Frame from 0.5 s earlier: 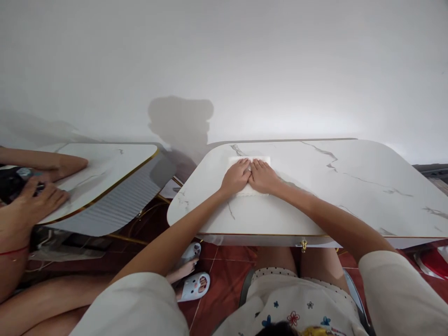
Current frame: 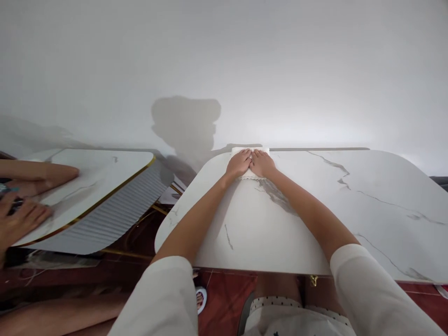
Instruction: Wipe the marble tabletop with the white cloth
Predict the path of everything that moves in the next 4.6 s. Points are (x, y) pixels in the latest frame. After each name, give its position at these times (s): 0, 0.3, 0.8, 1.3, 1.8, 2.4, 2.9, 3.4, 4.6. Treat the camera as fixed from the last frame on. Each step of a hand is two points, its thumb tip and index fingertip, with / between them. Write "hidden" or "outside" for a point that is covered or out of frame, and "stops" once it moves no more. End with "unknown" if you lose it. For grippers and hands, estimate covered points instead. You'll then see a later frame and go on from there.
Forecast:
white cloth: (251, 163) (264, 158) (263, 190) (279, 239) (292, 185) (290, 156) (302, 177) (310, 236) (309, 155)
left hand: (250, 158)/(253, 151) (264, 153)/(267, 147) (261, 186)/(266, 174) (278, 233)/(278, 211) (291, 177)/(294, 168) (288, 152)/(292, 148) (301, 173)/(303, 164) (308, 231)/(310, 207) (309, 150)/(312, 149)
right hand: (251, 161)/(252, 152) (265, 156)/(267, 147) (261, 193)/(266, 176) (283, 244)/(280, 216) (295, 181)/(295, 168) (293, 152)/(292, 145) (305, 175)/(305, 164) (320, 237)/(311, 212) (314, 151)/(310, 145)

